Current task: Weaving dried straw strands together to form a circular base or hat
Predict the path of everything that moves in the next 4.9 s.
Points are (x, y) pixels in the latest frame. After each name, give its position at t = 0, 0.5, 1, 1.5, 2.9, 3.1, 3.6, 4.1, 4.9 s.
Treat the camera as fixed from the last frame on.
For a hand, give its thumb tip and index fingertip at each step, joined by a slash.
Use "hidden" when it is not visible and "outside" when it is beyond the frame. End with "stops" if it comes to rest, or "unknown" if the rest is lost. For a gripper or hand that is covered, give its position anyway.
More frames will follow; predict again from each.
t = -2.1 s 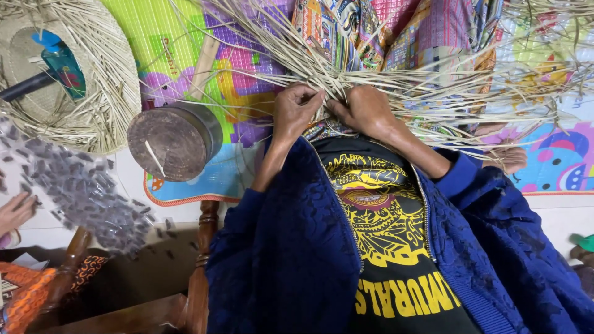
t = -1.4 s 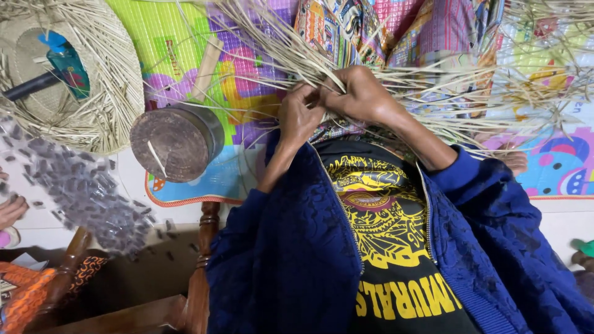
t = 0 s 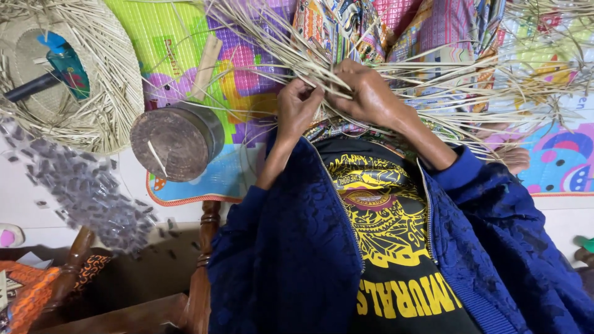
left hand: (322, 92)/(321, 85) (329, 90)/(326, 87) (325, 94)/(323, 88) (324, 87)/(320, 89) (324, 93)/(316, 96) (328, 94)/(322, 94) (324, 87)/(326, 89) stops
right hand: (338, 95)/(335, 94) (345, 89)/(351, 83) (324, 75)/(330, 78) (339, 103)/(347, 97) (331, 74)/(340, 75) (328, 83)/(334, 78) (338, 109)/(347, 106) (335, 83)/(354, 87) (339, 85)/(343, 85)

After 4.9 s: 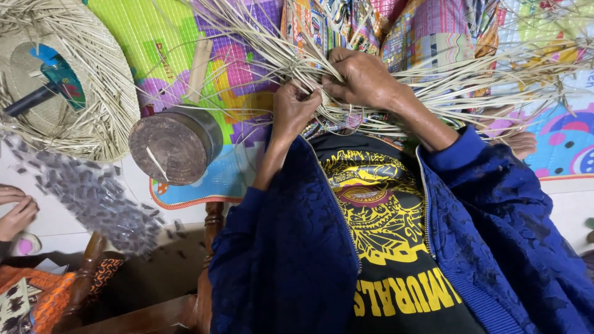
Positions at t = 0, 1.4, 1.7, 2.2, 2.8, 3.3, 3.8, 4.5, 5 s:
partly woven bundle of straw strands: (319, 80) (324, 89) (325, 83) (326, 83) (319, 76) (321, 82) (319, 84) (327, 62) (325, 60)
left hand: (318, 96)/(317, 91) (318, 87)/(313, 96) (319, 89)/(314, 97) (322, 85)/(316, 91) (319, 93)/(314, 68) (317, 95)/(317, 94) (316, 87)/(315, 88) (315, 61)/(315, 61) (321, 65)/(313, 57)
right hand: (330, 84)/(334, 83) (337, 107)/(341, 107) (331, 105)/(333, 108) (328, 97)/(333, 104) (317, 80)/(319, 88) (329, 86)/(332, 81) (327, 92)/(327, 85) outside (325, 105)/(340, 74)

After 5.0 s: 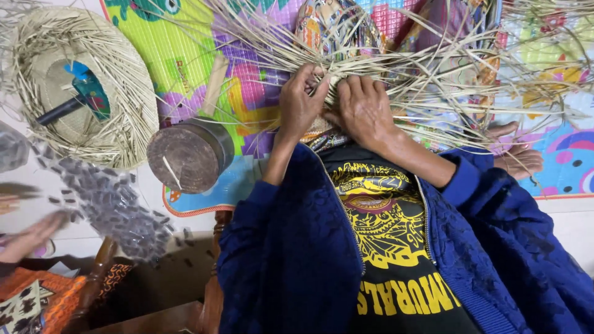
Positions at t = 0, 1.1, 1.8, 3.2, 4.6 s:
partly woven bundle of straw strands: (330, 74) (321, 86) (322, 77) (326, 84) (317, 82)
left hand: (327, 79)/(319, 72) (306, 108)/(303, 98) (307, 85)/(307, 87) (318, 88)/(313, 97) (323, 99)/(316, 93)
right hand: (330, 117)/(345, 88) (337, 102)/(341, 100) (452, 117)/(444, 96) (329, 122)/(327, 90) (324, 85)/(328, 90)

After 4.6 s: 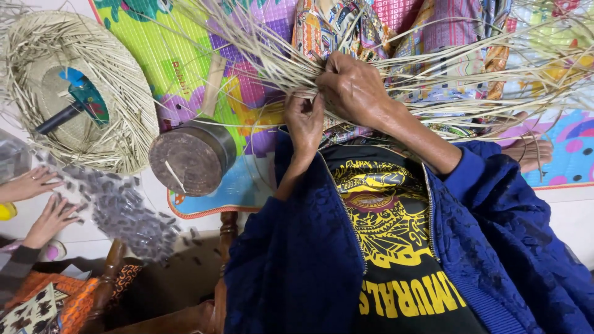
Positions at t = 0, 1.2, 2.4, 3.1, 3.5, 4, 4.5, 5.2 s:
partly woven bundle of straw strands: (316, 80) (313, 79) (319, 87) (323, 97) (320, 90) (318, 88) stops
left hand: (322, 98)/(315, 92) (326, 94)/(318, 102) (308, 89)/(306, 87) (310, 104)/(307, 108) (312, 102)/(311, 105) (310, 98)/(305, 108) (315, 99)/(318, 101) (314, 99)/(316, 101)
right hand: (323, 84)/(327, 88) (318, 102)/(319, 102) (326, 80)/(333, 86) (330, 84)/(328, 82) (323, 81)/(333, 83) (317, 85)/(317, 81) (324, 98)/(329, 97) (327, 102)/(330, 102)

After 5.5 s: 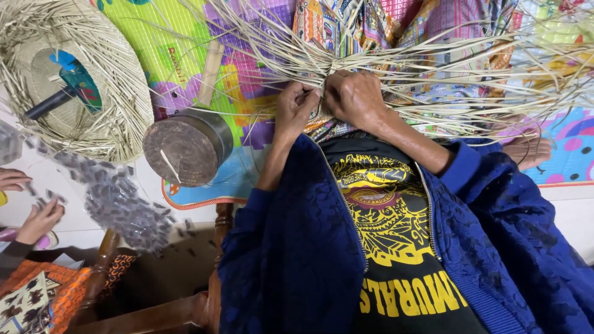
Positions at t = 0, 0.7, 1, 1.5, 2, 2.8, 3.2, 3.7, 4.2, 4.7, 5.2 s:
partly woven bundle of straw strands: (324, 78) (324, 81) (321, 83) (320, 81) (323, 85) (323, 77) (321, 80) (324, 80) (328, 81) (323, 71) (312, 63)
left hand: (318, 92)/(318, 93) (315, 95)/(313, 97) (313, 95)/(310, 99) (306, 89)/(310, 97) (312, 90)/(309, 96) (319, 96)/(313, 94) (314, 94)/(314, 90) (316, 93)/(315, 95) (316, 90)/(317, 88) (313, 77)/(317, 72) (313, 68)/(316, 61)
right hand: (329, 94)/(333, 92) (334, 70)/(338, 79) (333, 80)/(337, 86) (325, 79)/(332, 81) (338, 81)/(342, 86) (318, 90)/(313, 83) (327, 95)/(334, 100) (335, 81)/(331, 78) (333, 106)/(340, 109) (323, 77)/(333, 76) (322, 90)/(315, 46)

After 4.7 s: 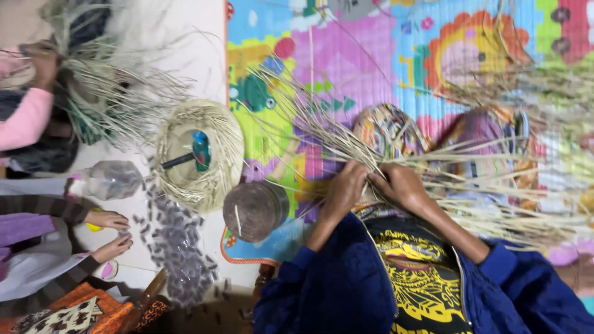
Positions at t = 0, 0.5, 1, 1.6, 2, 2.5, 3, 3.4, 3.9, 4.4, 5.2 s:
partly woven bundle of straw strands: (373, 173) (368, 165) (381, 176) (386, 174) stops
left hand: (365, 175)/(368, 173) (365, 169)/(369, 165) (376, 188)/(375, 187) (378, 185)/(380, 181) (376, 184)/(378, 182) (378, 181)/(379, 179) (382, 180)/(384, 180) (383, 183)/(379, 179) (378, 182)/(379, 180) (380, 177)/(379, 176) (380, 177)/(378, 178)
right hand: (373, 177)/(380, 179) (375, 183)/(375, 153) (383, 186)/(389, 177) (385, 186)/(388, 185) (387, 189)/(387, 190) (390, 190)/(391, 191) (387, 179)/(388, 183) (389, 176)/(396, 175) (381, 185)/(383, 183) (390, 176)/(397, 175) (388, 182)/(388, 180)

